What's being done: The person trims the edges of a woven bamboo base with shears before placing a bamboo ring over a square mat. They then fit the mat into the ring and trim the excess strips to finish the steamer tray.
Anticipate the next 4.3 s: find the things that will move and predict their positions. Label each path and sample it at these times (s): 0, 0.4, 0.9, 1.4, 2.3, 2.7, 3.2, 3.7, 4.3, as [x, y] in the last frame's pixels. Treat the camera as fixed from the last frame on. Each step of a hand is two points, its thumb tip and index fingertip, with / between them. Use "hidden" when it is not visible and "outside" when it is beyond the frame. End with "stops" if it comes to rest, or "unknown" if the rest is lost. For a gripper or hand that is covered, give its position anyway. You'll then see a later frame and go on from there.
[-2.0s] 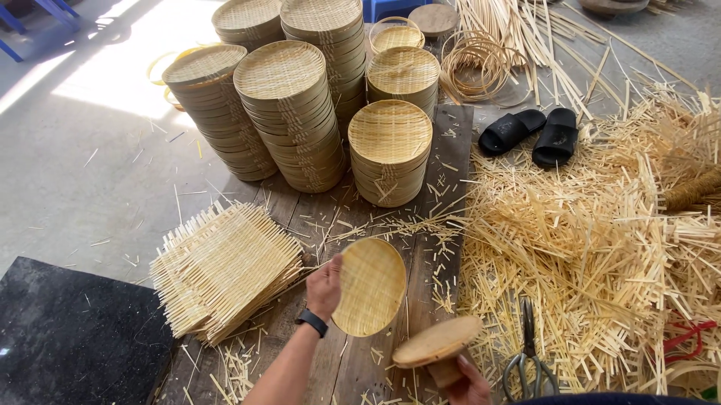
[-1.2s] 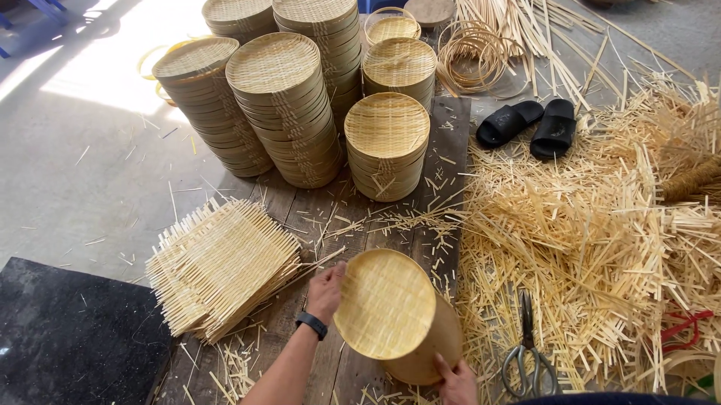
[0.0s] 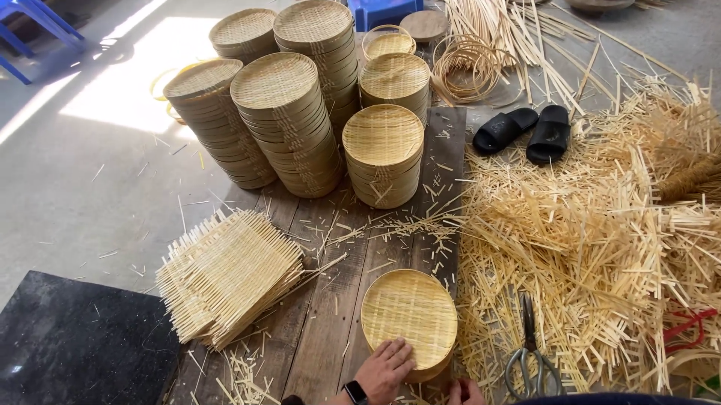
round woven bamboo tray: [409, 318] [426, 322] [388, 126] [380, 132] [383, 141] stops
left hand: [400, 378]/[412, 362] [387, 356]/[406, 351] [383, 172]/[389, 159] [374, 169]/[381, 167] [277, 299]/[253, 259] [255, 310]/[245, 285] [261, 323]/[255, 305] [259, 314]/[255, 302] [247, 311]/[243, 303]
right hand: [455, 372]/[459, 371] [456, 379]/[460, 380] [457, 386]/[460, 385] [453, 384]/[455, 383] [454, 387]/[455, 388] [454, 392]/[455, 392] [454, 395]/[455, 393] stops

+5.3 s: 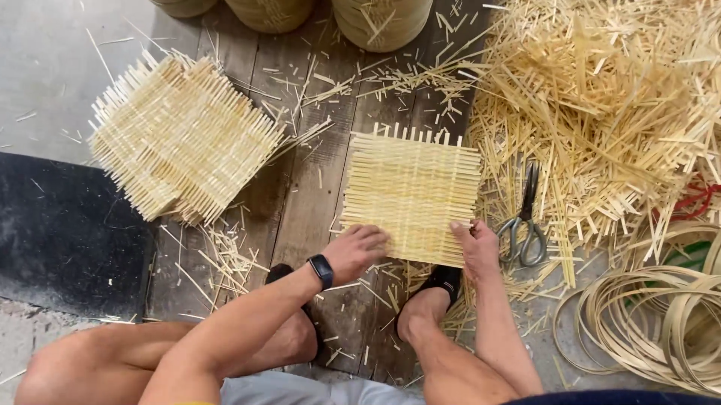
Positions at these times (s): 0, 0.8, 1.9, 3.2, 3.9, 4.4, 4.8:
thin bamboo ring: hidden hidden hidden [537, 315] [441, 354] [400, 173] [421, 214]
left hand: [372, 258]/[391, 248] [362, 196]/[350, 182] [390, 233]/[420, 205] [504, 235]/[511, 241] [407, 190]/[395, 243] [317, 144]/[340, 157] [354, 158]/[355, 180]
right hand: [454, 222]/[456, 219] [450, 225]/[456, 219] [487, 222]/[500, 216] [598, 267]/[605, 248] [412, 251]/[417, 249] [384, 290]/[407, 274] [515, 184]/[496, 210]

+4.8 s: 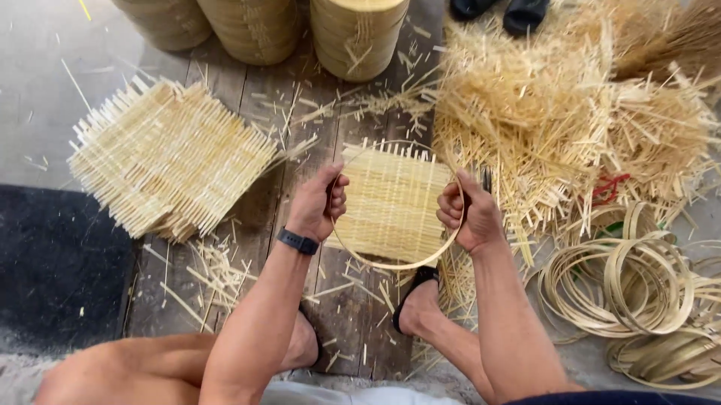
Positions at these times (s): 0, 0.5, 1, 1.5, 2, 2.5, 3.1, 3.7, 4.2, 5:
woven bamboo mat: [391, 202] [391, 202] [391, 202] [391, 202] [391, 202] [391, 202] [391, 207] [407, 193] [387, 212] [408, 200]
thin bamboo ring: [397, 205] [395, 217] [383, 194] [387, 185] [385, 190] [389, 199] [388, 213] [396, 205] [383, 217] [393, 187]
left hand: [335, 164]/[337, 183] [347, 174]/[345, 193] [334, 169]/[336, 174] [343, 175]/[339, 170] [339, 188]/[336, 184] [345, 191]/[340, 185] [353, 185]/[346, 171] [393, 157]/[394, 158] [392, 163]/[386, 166] [392, 220]/[398, 200]
right hand: [465, 171]/[454, 194] [447, 179]/[451, 205] [430, 196]/[434, 194] [430, 190]/[434, 182] [431, 193]/[435, 191] [430, 198]/[436, 196] [414, 209]/[427, 196] [367, 230]/[371, 199] [401, 169]/[401, 176] [520, 246]/[521, 247]

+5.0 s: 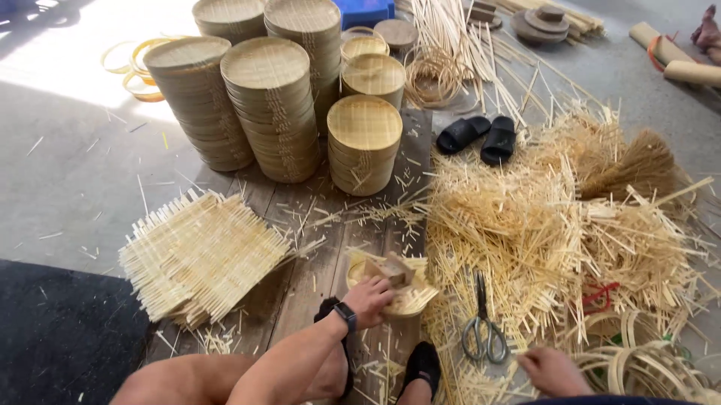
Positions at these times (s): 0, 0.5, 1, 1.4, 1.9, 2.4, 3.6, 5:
round wooden mold with handle: [392, 276] [385, 306] [382, 324] [377, 300] [379, 298] [378, 296] [380, 295] [378, 315]
woven bamboo mat: [393, 290] [387, 310] [384, 323] [378, 296] [378, 292] [377, 292] [380, 290] [378, 308]
thin bamboo ring: [390, 286] [384, 311] [381, 326] [376, 301] [377, 298] [376, 298] [379, 296] [376, 315]
large metal shears: [482, 321] [488, 319] [480, 352] [454, 356] [433, 326] [429, 319] [437, 312] [432, 316]
left hand: [388, 317]/[394, 298] [385, 347]/[394, 294] [373, 350]/[406, 310] [389, 316]/[385, 276] [399, 311]/[377, 271] [400, 312]/[375, 270] [402, 326]/[383, 273] [402, 331]/[387, 294]
right hand: [522, 360]/[524, 362] [476, 347]/[497, 340] [462, 374]/[475, 373] [442, 374]/[456, 381] [425, 356]/[446, 350] [437, 344]/[447, 346] [445, 331]/[455, 333] [441, 334]/[453, 333]

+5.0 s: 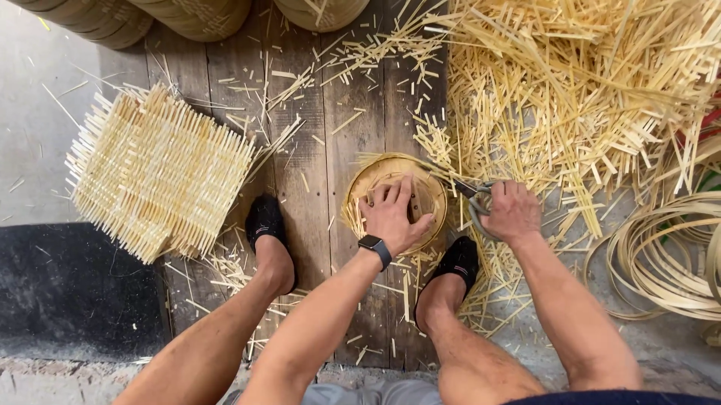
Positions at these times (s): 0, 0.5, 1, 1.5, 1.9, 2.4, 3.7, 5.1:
large metal shears: [471, 195] [464, 190] [459, 189] [459, 190] [460, 185] [459, 185] [475, 203] [475, 190]
left hand: [431, 218]/[407, 171] [417, 233]/[424, 187] [402, 243]/[426, 207] [421, 219]/[387, 169] [412, 227]/[405, 170] [397, 237]/[429, 189] [424, 231]/[420, 184] [419, 242]/[427, 200]
right hand: [483, 198]/[500, 194] [476, 209]/[496, 189] [490, 200]/[491, 189] [473, 208]/[491, 189] [475, 201]/[495, 185] [471, 197]/[496, 186] [479, 212]/[492, 208] [494, 203]/[507, 200]

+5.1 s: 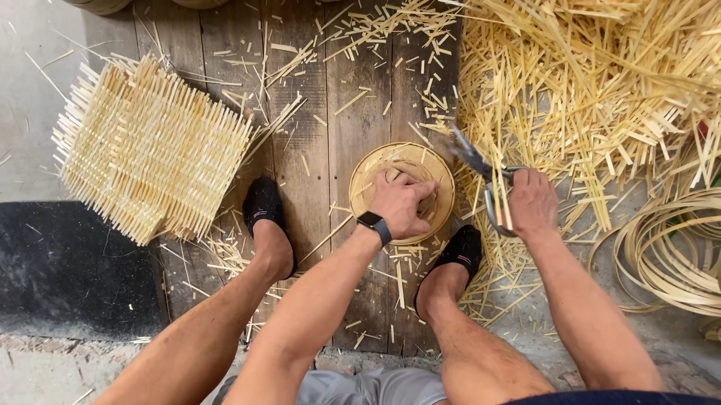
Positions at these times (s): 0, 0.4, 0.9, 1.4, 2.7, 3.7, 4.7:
round wooden mold with handle: [402, 192] [408, 197] [405, 195] [405, 194] [403, 180] [469, 201] [531, 201]
woven bamboo mat: [402, 194] [408, 198] [407, 193] [408, 193] [402, 179] [393, 170] [429, 117]
thin bamboo ring: [402, 194] [408, 198] [407, 193] [408, 193] [402, 179] [393, 170] [429, 117]
large metal shears: [487, 175] [484, 184] [524, 153] stops
left hand: [424, 227]/[434, 184] [434, 225]/[438, 179] [416, 144]/[410, 134] [405, 131]/[395, 122] [367, 202]/[369, 198] [338, 153]/[355, 158] [380, 159]/[390, 154]
right hand: [503, 187]/[517, 184] [502, 191]/[516, 197] [467, 194]/[473, 185] [454, 191]/[457, 190] [448, 198]/[464, 189] [526, 199]/[478, 177] [575, 211]/[541, 183]

